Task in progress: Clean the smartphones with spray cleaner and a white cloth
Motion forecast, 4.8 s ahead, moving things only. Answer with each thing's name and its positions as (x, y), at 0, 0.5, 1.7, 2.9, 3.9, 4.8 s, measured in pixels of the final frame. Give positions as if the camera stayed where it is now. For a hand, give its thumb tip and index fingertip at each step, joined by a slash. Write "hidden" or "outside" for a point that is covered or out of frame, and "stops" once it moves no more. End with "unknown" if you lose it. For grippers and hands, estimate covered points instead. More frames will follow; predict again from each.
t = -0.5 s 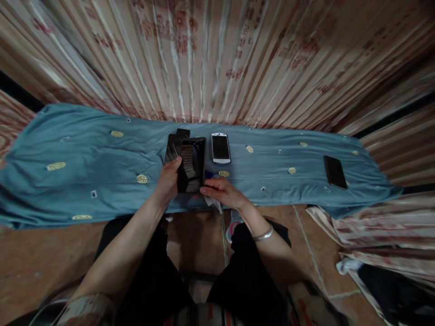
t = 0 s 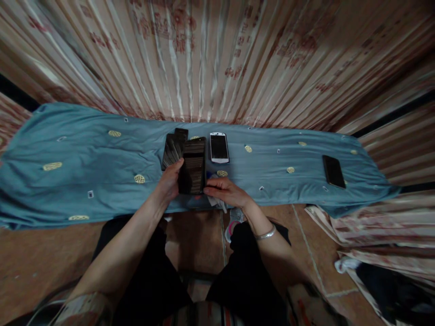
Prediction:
dark blue smartphone: (193, 166) (196, 169) (201, 172) (198, 166) (194, 162) (193, 166)
small white cloth: (217, 202) (219, 191) (223, 186) (220, 197) stops
left hand: (188, 155)/(193, 164) (191, 158)/(190, 167) (196, 161)/(195, 170) (191, 157)/(199, 161) (184, 157)/(197, 157) (185, 155)/(204, 160)
right hand: (198, 191)/(200, 197) (206, 179)/(205, 176) (215, 166)/(214, 169) (204, 183)/(206, 185) (207, 176)/(205, 169) (201, 185)/(203, 186)

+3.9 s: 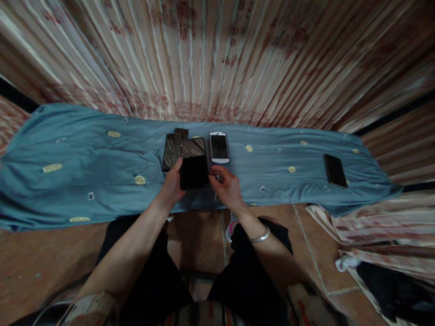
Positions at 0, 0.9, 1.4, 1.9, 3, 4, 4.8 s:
dark blue smartphone: (194, 163) (193, 167) (196, 166) (200, 166) (209, 166) (205, 169) (219, 174)
small white cloth: (217, 193) (219, 196) (218, 200) (219, 204) (233, 202) (234, 200) (248, 204)
left hand: (184, 158)/(197, 158) (185, 156)/(204, 161) (190, 157)/(211, 168) (203, 168)/(206, 168) (210, 190)/(205, 198) (199, 182)/(200, 183) (204, 184)/(201, 185)
right hand: (207, 176)/(206, 169) (201, 186)/(204, 186) (202, 183)/(204, 193) (202, 186)/(205, 196) (217, 185)/(218, 191) (215, 186)/(218, 193) (230, 191)/(234, 195)

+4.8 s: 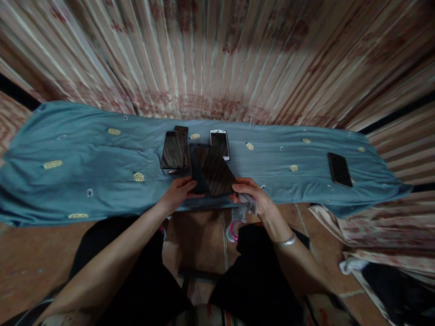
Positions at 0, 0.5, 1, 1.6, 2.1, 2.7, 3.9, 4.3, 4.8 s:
dark blue smartphone: (217, 171) (231, 159) (234, 159) (229, 160) (225, 158) (219, 160) (186, 161) (191, 166) (192, 168)
small white cloth: (247, 202) (258, 194) (261, 195) (258, 196) (254, 193) (244, 193) (207, 200) (202, 170) (203, 160)
left hand: (202, 181)/(200, 183) (198, 181)/(195, 184) (190, 181)/(184, 168) (186, 179)/(184, 172) (187, 179)/(185, 171) (192, 172)/(191, 166) (191, 162)/(190, 163) (192, 161)/(195, 164) (188, 159)/(200, 160)
right hand: (229, 188)/(234, 193) (243, 177)/(250, 184) (246, 176)/(255, 183) (242, 177)/(251, 183) (238, 175)/(248, 182) (226, 177)/(232, 183) (178, 186)/(188, 190) (207, 164)/(203, 156) (203, 162)/(201, 153)

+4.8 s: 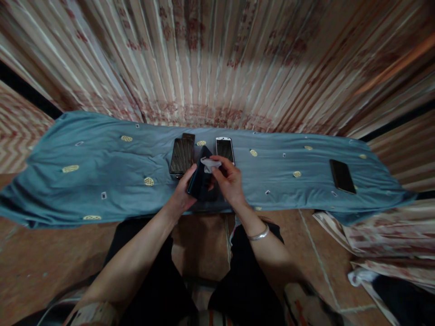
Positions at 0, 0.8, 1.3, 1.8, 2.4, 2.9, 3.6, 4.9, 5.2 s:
dark blue smartphone: (200, 173) (202, 175) (202, 176) (201, 176) (204, 177) (205, 180) (206, 181) (199, 172) (203, 173)
left hand: (197, 164)/(208, 165) (202, 168)/(210, 164) (202, 169)/(213, 170) (200, 167)/(210, 169) (205, 169)/(214, 175) (208, 171)/(211, 180) (210, 173)/(215, 180) (196, 165)/(202, 168) (199, 166)/(206, 167)
right hand: (211, 167)/(209, 159) (211, 174)/(200, 157) (218, 170)/(209, 154) (217, 171)/(209, 155) (218, 169)/(210, 152) (215, 172)/(205, 155) (220, 171)/(208, 155) (213, 174)/(206, 159) (218, 171)/(209, 157)

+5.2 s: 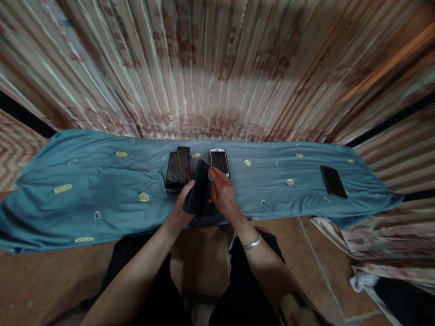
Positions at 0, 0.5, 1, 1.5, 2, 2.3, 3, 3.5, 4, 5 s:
small white cloth: (210, 174) (205, 179) (201, 179) (205, 178) (203, 179) (199, 181) (198, 182) (199, 181) (201, 180) (204, 180)
right hand: (213, 184)/(204, 170) (210, 187)/(199, 174) (206, 188)/(193, 174) (210, 185)/(197, 171) (209, 187)/(196, 172) (206, 190)/(194, 173) (204, 191)/(193, 173) (205, 191)/(194, 174) (206, 189)/(195, 174) (208, 188)/(198, 174)

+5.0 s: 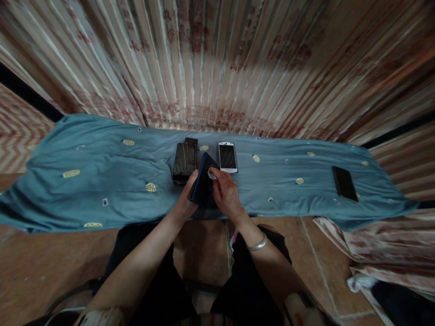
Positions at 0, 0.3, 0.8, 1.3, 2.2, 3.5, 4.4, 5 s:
small white cloth: (212, 173) (210, 176) (212, 176) (213, 174) (212, 176) (211, 179) (208, 183) (209, 183)
right hand: (215, 182)/(206, 167) (214, 183)/(204, 170) (216, 182)/(207, 171) (216, 181)/(208, 171) (215, 183)/(206, 173) (214, 185)/(204, 175) (212, 188)/(201, 178) (213, 187)/(202, 178)

